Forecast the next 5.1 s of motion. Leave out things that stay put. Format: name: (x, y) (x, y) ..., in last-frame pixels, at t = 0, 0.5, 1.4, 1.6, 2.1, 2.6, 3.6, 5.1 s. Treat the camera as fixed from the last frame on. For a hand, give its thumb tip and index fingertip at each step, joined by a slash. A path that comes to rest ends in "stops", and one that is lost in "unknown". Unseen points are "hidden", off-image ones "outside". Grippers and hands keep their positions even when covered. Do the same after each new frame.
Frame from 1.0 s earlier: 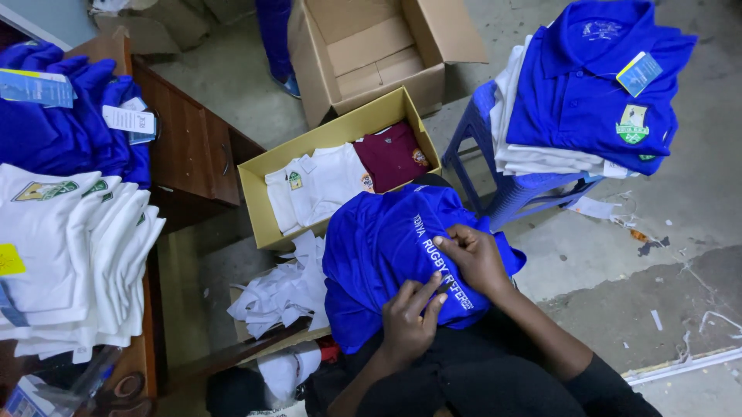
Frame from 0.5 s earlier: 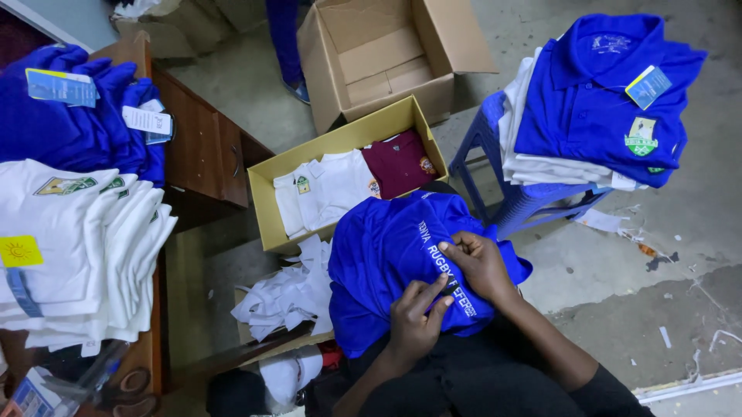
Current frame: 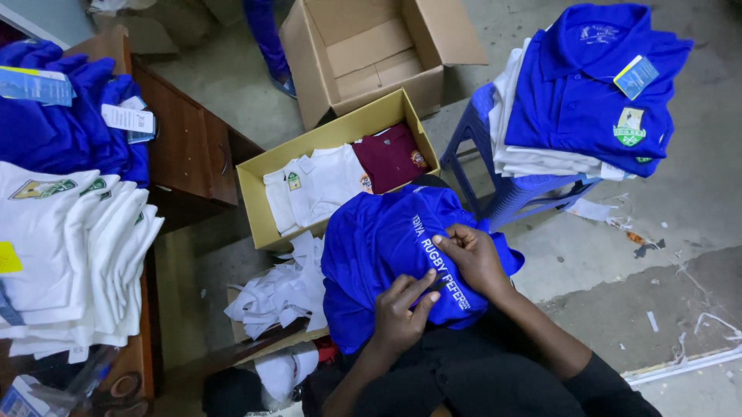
left hand: (436, 293)/(434, 271) (440, 296)/(438, 274) (438, 295)/(436, 274) (437, 294)/(436, 272) (441, 295)/(442, 275) (435, 288)/(439, 273) (386, 265)/(387, 240) (431, 284)/(428, 262)
right hand: (435, 237)/(444, 249) (434, 238)/(448, 252) (434, 239)/(447, 254) (433, 241)/(442, 253) (436, 241)/(445, 252) (434, 242)/(444, 255) (444, 241)/(437, 254) (448, 238)/(460, 257)

